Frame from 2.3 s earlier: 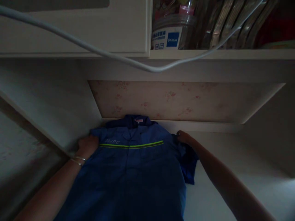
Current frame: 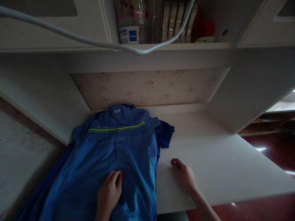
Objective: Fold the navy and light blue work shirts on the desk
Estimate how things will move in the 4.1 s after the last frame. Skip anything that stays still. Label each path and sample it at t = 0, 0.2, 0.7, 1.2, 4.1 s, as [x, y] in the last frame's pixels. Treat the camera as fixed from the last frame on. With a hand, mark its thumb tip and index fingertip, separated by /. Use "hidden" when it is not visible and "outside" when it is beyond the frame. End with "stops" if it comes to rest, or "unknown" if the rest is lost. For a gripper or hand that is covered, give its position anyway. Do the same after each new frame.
light blue work shirt: [113, 166] [113, 166] [113, 166] [113, 166] [181, 168]
left hand: [120, 175]/[121, 173] [120, 175]/[122, 173] [120, 175]/[121, 173] [120, 175]/[122, 173] [170, 156]/[171, 153]
right hand: [173, 162]/[170, 164] [170, 164]/[168, 165] [171, 164]/[168, 164] [171, 164]/[168, 164] [204, 131]/[203, 126]

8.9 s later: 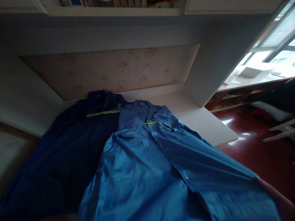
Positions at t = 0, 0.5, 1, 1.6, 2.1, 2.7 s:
light blue work shirt: hidden [162, 141] [156, 125] [165, 109] [167, 102] [171, 104]
navy shirt with thin reflective stripe: [74, 157] [74, 157] [74, 157] [74, 157] [74, 157] [89, 145]

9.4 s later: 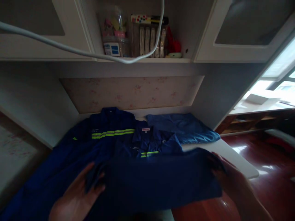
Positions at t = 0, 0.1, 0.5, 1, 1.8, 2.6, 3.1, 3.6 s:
navy shirt with thin reflective stripe: [154, 178] [155, 163] [150, 150] [151, 137] [181, 126] stops
navy shirt with wide reflective stripe: [88, 153] [88, 153] [88, 153] [88, 153] [88, 153] [95, 167] [117, 169] [135, 172]
left hand: [92, 157]/[100, 149] [98, 149]/[104, 141] [112, 159]/[110, 158] [129, 133]/[126, 132] [136, 163]/[133, 155] unknown
right hand: [202, 144]/[198, 142] [198, 140]/[194, 136] [182, 142]/[183, 143] [176, 127]/[175, 126] [185, 129]/[187, 125] [137, 128]/[140, 125] [153, 107]/[156, 97] [180, 128]/[185, 123]

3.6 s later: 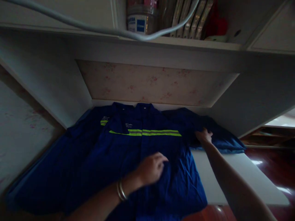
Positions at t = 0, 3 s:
navy shirt with wide reflective stripe: [141, 166] [140, 157]
left hand: [161, 166]/[168, 162] [104, 106]/[102, 105]
right hand: [196, 130]/[202, 125] [192, 112]/[192, 110]

